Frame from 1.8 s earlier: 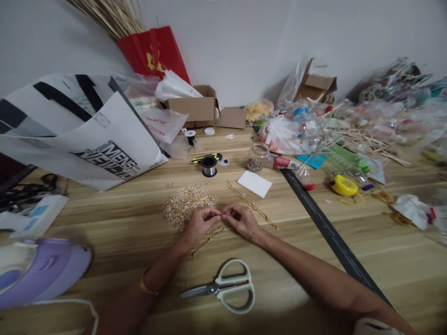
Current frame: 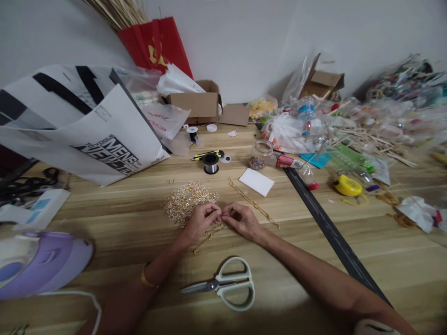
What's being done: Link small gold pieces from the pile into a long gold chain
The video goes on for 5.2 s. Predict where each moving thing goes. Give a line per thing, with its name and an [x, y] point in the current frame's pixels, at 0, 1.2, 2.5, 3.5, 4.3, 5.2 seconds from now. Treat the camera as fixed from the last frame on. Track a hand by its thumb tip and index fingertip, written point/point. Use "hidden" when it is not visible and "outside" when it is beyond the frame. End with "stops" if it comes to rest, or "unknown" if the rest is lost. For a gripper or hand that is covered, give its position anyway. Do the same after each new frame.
left hand: [225, 212]/[221, 216] [220, 210]/[220, 215] [208, 208]/[210, 205] [194, 199]/[200, 196] [201, 200]/[202, 203] [199, 200]/[200, 202]

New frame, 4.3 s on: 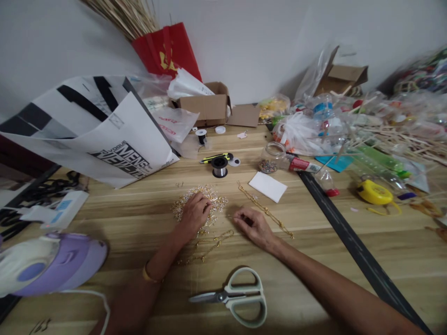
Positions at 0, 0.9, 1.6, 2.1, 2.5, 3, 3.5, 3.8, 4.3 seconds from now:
small gold piece: hidden hidden hidden hidden hidden [211, 204] [225, 213] [229, 215] [230, 216]
left hand: [209, 205]/[210, 208] [207, 205]/[208, 207] [210, 207]/[209, 213] [210, 208]/[208, 214] [209, 205]/[208, 209] [209, 204]/[210, 205] [226, 216]/[224, 213] [229, 221]/[230, 216] [229, 221]/[231, 217]

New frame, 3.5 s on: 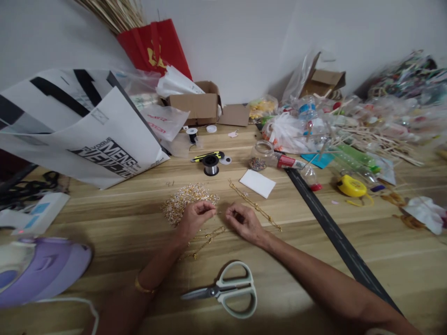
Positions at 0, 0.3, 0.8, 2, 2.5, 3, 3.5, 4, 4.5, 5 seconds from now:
left hand: [217, 212]/[216, 210] [220, 217]/[222, 212] [220, 217]/[222, 214] [221, 217]/[223, 214] [223, 219]/[223, 214] [222, 216]/[222, 217] [221, 215]/[222, 218] [220, 216]/[221, 220] [201, 201]/[202, 203] [199, 205]/[199, 209]

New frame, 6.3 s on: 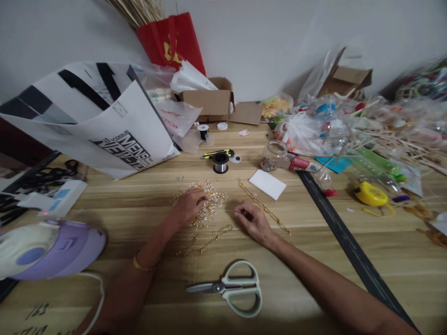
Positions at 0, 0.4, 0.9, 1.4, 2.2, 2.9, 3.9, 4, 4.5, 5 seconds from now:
small gold piece: hidden hidden hidden hidden [206, 197] [211, 200] [228, 214] stops
left hand: [205, 200]/[208, 203] [206, 199]/[208, 198] [203, 199]/[205, 200] [206, 203]/[207, 207] [207, 198]/[206, 199] [211, 201]/[212, 202] [227, 216]/[227, 218] [227, 216]/[227, 218] [226, 216]/[227, 219] [227, 215]/[227, 222]

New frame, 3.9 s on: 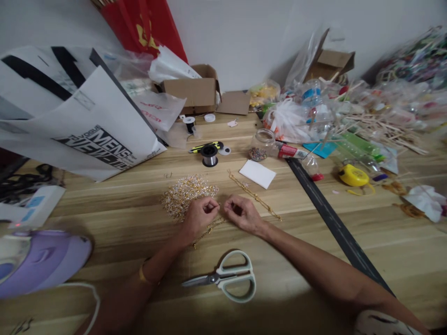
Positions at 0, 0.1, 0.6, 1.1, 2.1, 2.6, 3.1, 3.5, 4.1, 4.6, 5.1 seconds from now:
left hand: [218, 208]/[218, 210] [218, 208]/[218, 211] [217, 209]/[218, 212] [218, 208]/[218, 214] [221, 209]/[221, 211] [220, 209]/[220, 209] [220, 209]/[221, 210] [220, 206]/[221, 210] [219, 203]/[218, 207] [220, 205]/[220, 210] [212, 201]/[213, 206]

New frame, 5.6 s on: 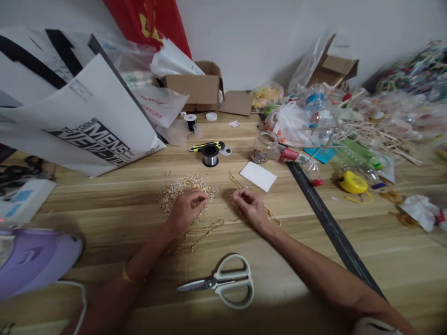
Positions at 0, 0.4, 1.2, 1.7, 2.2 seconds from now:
gold beaded chain: [206, 233] [211, 229] [221, 223] [221, 223] [209, 232]
left hand: [208, 200]/[210, 202] [222, 222]/[228, 215] [227, 207]/[229, 208] [233, 200]/[235, 202] [232, 199]/[233, 199]
right hand: [233, 196]/[234, 200] [233, 198]/[234, 202] [238, 196]/[236, 198] [244, 188]/[243, 191] [239, 192]/[238, 196]

